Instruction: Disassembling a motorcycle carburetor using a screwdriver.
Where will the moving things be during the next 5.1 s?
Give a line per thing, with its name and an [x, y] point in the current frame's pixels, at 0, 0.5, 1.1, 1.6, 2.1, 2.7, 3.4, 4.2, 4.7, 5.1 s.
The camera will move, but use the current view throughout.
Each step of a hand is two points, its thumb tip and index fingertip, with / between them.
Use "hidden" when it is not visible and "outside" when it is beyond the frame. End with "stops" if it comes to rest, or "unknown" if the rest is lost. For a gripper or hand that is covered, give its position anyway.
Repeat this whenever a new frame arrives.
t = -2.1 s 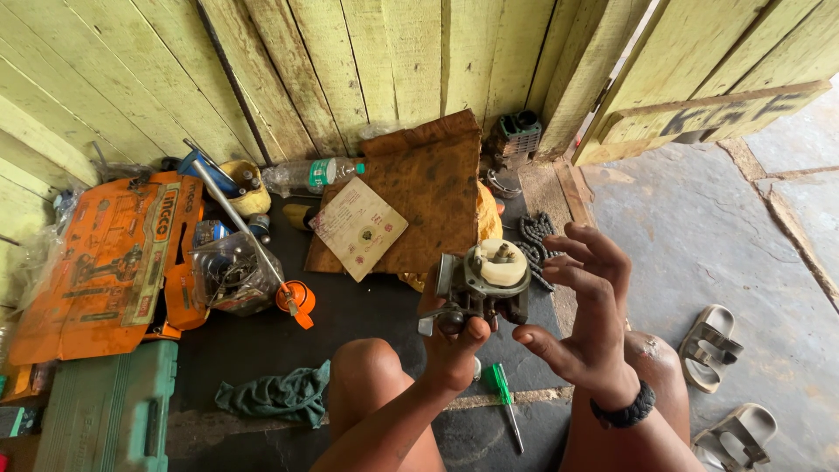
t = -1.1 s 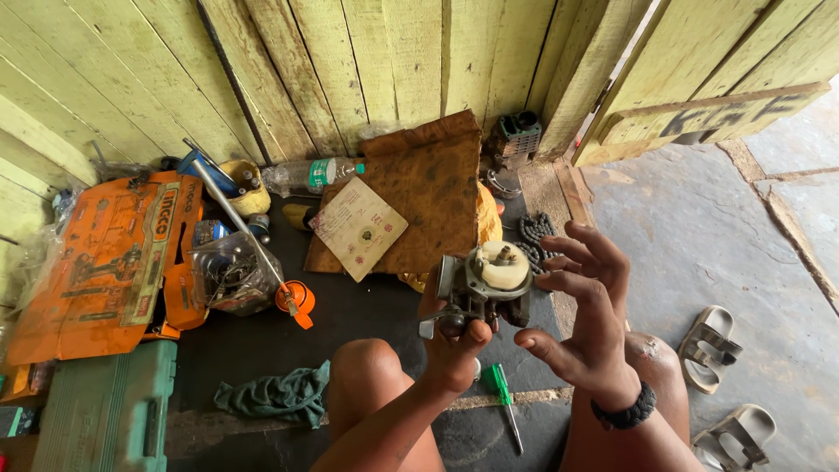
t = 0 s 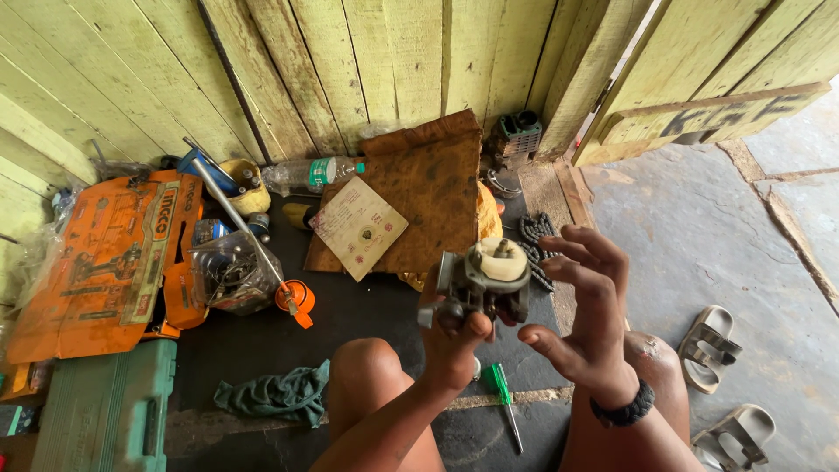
grey metal carburetor body: [481, 288] [481, 278] [491, 279] [512, 269] [512, 285] [514, 281] [521, 308] [492, 316] [508, 281] [497, 287]
left hand: [484, 323]/[476, 270] [472, 282]/[484, 266] [468, 309]/[462, 246] [469, 264]/[489, 270] [465, 267]/[488, 287] [481, 307]/[488, 255] [538, 353]/[521, 278] [460, 289]/[454, 271] [458, 271]/[461, 248] [416, 271]/[487, 256]
right hand: [520, 339]/[549, 266] [499, 312]/[530, 251] [506, 313]/[504, 252] [550, 257]/[516, 277] [557, 259]/[511, 270] [545, 250]/[509, 305] [528, 281]/[501, 299] [515, 275]/[494, 350] [549, 263]/[497, 277] [519, 316]/[523, 272]

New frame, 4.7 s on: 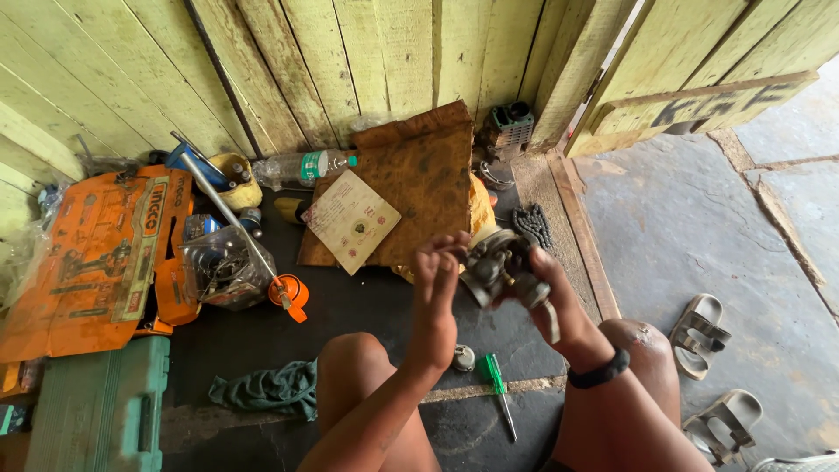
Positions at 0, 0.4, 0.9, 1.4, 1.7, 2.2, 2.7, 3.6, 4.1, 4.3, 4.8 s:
grey metal carburetor body: [499, 269] [488, 275] [469, 280] [480, 291] [476, 310] [479, 312] [476, 313] [469, 312] [476, 310] stops
cream horseshoe-shaped carburetor float: hidden [498, 242] [492, 264] [485, 301] [480, 326] [486, 325] [480, 322] [472, 321] [483, 318] stops
left hand: [448, 260]/[452, 237] [407, 260]/[478, 244] [399, 328]/[436, 231] [443, 293]/[474, 236] [450, 303]/[479, 250] [461, 303]/[481, 248] [453, 294]/[477, 242] [445, 263]/[475, 251] [452, 265]/[471, 251] stops
right hand: [539, 250]/[488, 266] [509, 303]/[514, 260] [469, 317]/[493, 253] [468, 333]/[509, 292] [479, 345]/[507, 313] [478, 343]/[507, 313] [503, 396]/[512, 313] [531, 274]/[524, 296] [508, 297]/[504, 291] [504, 296]/[504, 295] [505, 298]/[507, 302]

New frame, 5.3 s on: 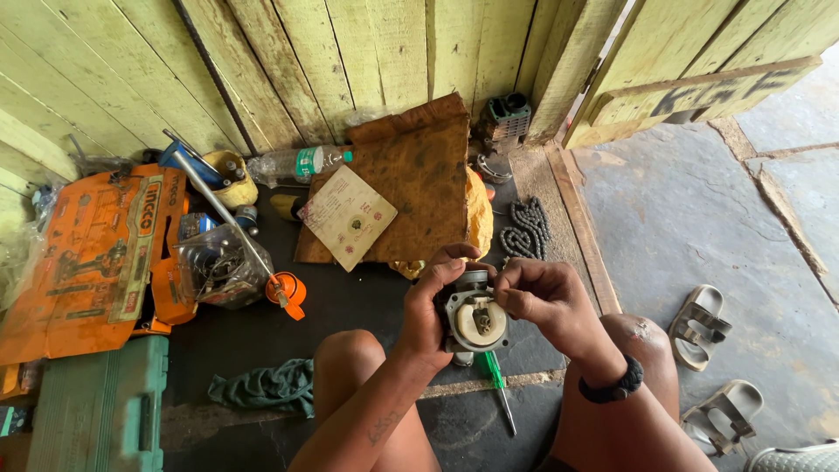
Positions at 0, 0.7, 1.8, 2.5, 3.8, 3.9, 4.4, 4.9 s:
right hand: [504, 295]/[502, 301] [507, 295]/[504, 302] [508, 297]/[507, 302] [507, 293]/[508, 300] [505, 289]/[501, 294] [506, 288]/[500, 293] [509, 281]/[503, 294] [507, 276]/[501, 296]

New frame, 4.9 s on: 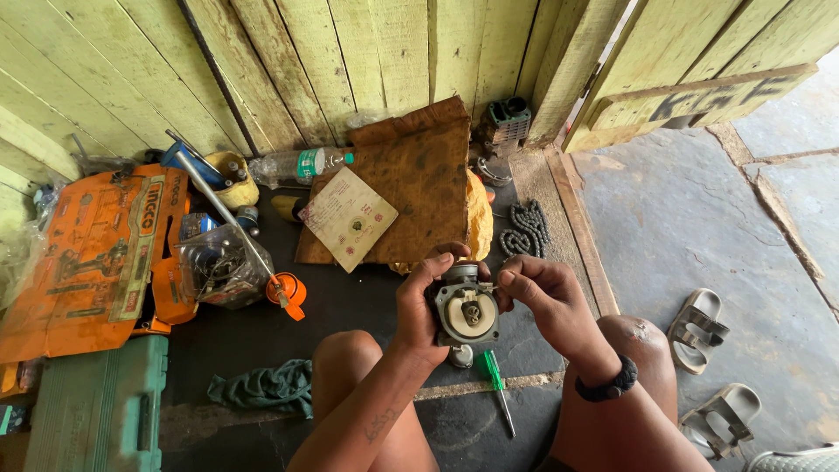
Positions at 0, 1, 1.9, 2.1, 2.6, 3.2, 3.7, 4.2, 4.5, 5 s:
right hand: [506, 276]/[500, 296] [503, 282]/[495, 280] [519, 264]/[513, 262] [507, 276]/[503, 263] [508, 277]/[498, 269] [504, 269]/[503, 249] [506, 263]/[504, 248] [486, 294]/[491, 287] [496, 268]/[482, 255] [484, 296]/[504, 290]

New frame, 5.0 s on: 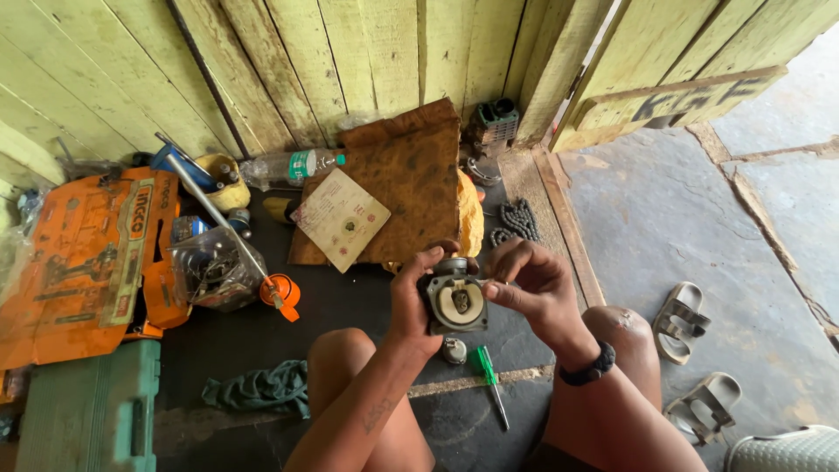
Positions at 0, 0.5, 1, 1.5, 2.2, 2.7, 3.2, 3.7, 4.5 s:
grey metal carburetor body: [456, 295] [464, 300] [462, 301] [454, 290] [455, 290] [465, 305] [469, 314] stops
cream horseshoe-shaped carburetor float: [460, 303] [469, 308] [468, 308] [460, 292] [462, 293] [472, 311] [475, 323] stops
left hand: [433, 250]/[453, 247] [443, 255]/[462, 249] [440, 256]/[459, 250] [426, 247]/[444, 246] [428, 249]/[445, 248] [449, 256]/[468, 257] [457, 265]/[480, 261] stops
right hand: [486, 291]/[505, 285] [501, 267]/[496, 255] [505, 264]/[512, 261] [482, 300]/[486, 241] [459, 327]/[463, 259] [490, 342]/[468, 280] [494, 349]/[477, 297] [493, 349]/[478, 297] [499, 344]/[482, 295]

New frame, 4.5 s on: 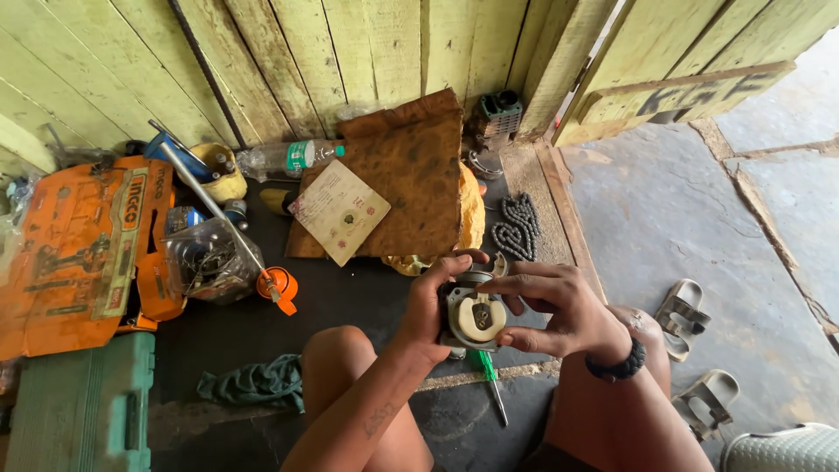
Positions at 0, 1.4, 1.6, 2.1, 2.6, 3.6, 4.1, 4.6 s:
grey metal carburetor body: [476, 309] [471, 309] [472, 308] [470, 306] [463, 292] [450, 326] [438, 334] [431, 343]
cream horseshoe-shaped carburetor float: [481, 317] [492, 307] [495, 304] [496, 300] [505, 275] [514, 288] [508, 300] [503, 295]
left hand: [460, 259]/[481, 259] [459, 257]/[479, 255] [458, 256]/[478, 255] [457, 254]/[476, 252] [439, 244]/[453, 246] [456, 294]/[430, 293] [434, 304]/[418, 314] [414, 319]/[410, 333]
right hand: [501, 340]/[484, 289] [514, 329]/[499, 278] [516, 325]/[502, 275] [516, 322]/[501, 272] [522, 291]/[511, 253] [533, 307]/[522, 261] [527, 318]/[514, 270] [517, 314]/[507, 271]

